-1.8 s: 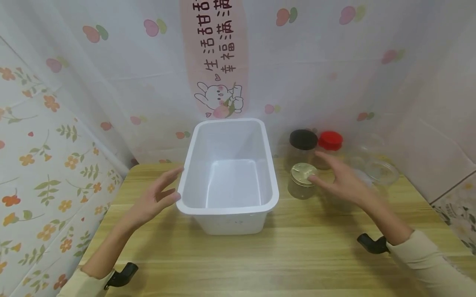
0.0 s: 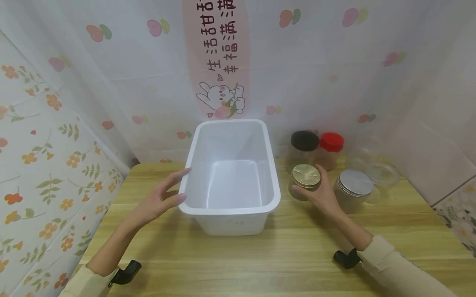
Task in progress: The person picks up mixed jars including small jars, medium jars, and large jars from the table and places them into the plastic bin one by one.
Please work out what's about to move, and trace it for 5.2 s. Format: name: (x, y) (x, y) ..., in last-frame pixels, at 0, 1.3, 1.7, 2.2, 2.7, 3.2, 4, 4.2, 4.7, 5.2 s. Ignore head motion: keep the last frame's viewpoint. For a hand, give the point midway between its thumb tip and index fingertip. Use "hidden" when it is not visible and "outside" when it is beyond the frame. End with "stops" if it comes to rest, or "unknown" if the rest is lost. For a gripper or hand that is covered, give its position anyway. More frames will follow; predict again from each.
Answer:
small clear jar with gold lid: (304, 182) (305, 179) (303, 178) (303, 174) (304, 167) (302, 159) (298, 146) (297, 142) (292, 136) (287, 129)
right hand: (310, 176) (310, 172) (307, 171) (306, 167) (306, 159) (305, 151) (298, 139) (296, 135) (290, 128) (282, 121)

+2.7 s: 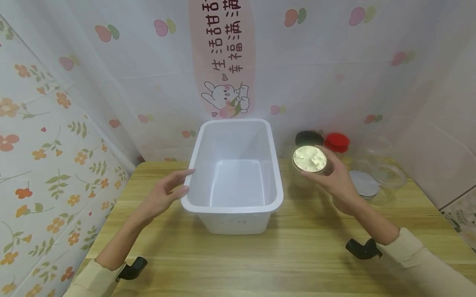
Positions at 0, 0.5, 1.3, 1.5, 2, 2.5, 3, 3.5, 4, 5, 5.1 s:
small clear jar with gold lid: (308, 167) (306, 159) (302, 146) (300, 142) (295, 136) (290, 128) (285, 124) (276, 124) (266, 129) (245, 149) (243, 152)
right hand: (310, 160) (309, 151) (302, 139) (300, 135) (294, 128) (286, 121) (279, 116) (268, 120) (256, 126) (232, 148) (230, 152)

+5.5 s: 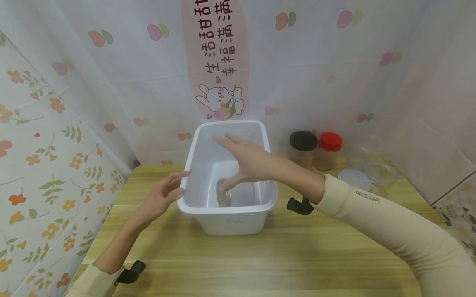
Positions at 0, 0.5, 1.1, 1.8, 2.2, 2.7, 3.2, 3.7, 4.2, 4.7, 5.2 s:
right hand: (219, 162) (237, 147) (260, 150) (277, 153) (286, 155) (296, 154) (310, 153) (325, 153) (342, 160) (351, 167) (359, 170)

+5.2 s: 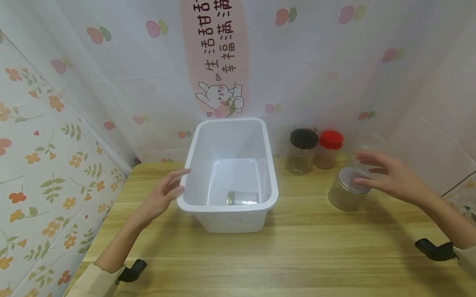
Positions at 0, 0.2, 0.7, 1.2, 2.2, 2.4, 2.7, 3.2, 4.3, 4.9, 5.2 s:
clear jar with silver lid: (350, 188) (350, 188) (350, 188) (350, 188) (348, 189) (348, 188) (347, 188) (345, 184) (334, 176) (328, 172) (324, 170)
right hand: (360, 169) (360, 171) (360, 177) (359, 180) (358, 181) (357, 181) (356, 181) (354, 177) (340, 171) (333, 167) (329, 165)

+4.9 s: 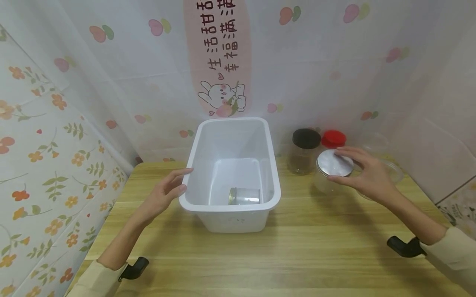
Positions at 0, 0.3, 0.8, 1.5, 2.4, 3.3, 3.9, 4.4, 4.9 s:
clear jar with silver lid: (332, 172) (328, 170) (323, 167) (316, 162) (306, 156) (299, 153) (294, 152) (291, 150) (287, 147)
right hand: (336, 167) (331, 165) (325, 163) (319, 158) (307, 152) (299, 148) (292, 146) (288, 145) (285, 142)

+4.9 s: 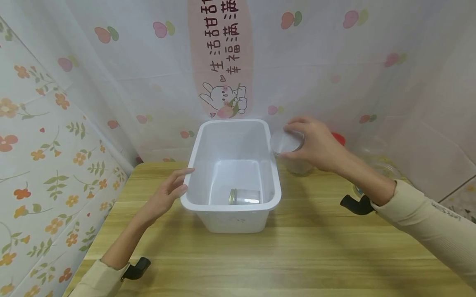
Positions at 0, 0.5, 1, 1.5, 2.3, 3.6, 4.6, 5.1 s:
clear jar with silver lid: (288, 148) (284, 145) (280, 140) (274, 136) (258, 139) (242, 156) (231, 177) (231, 177)
right hand: (285, 144) (281, 141) (275, 135) (269, 132) (250, 137) (232, 155) (226, 153) (244, 147)

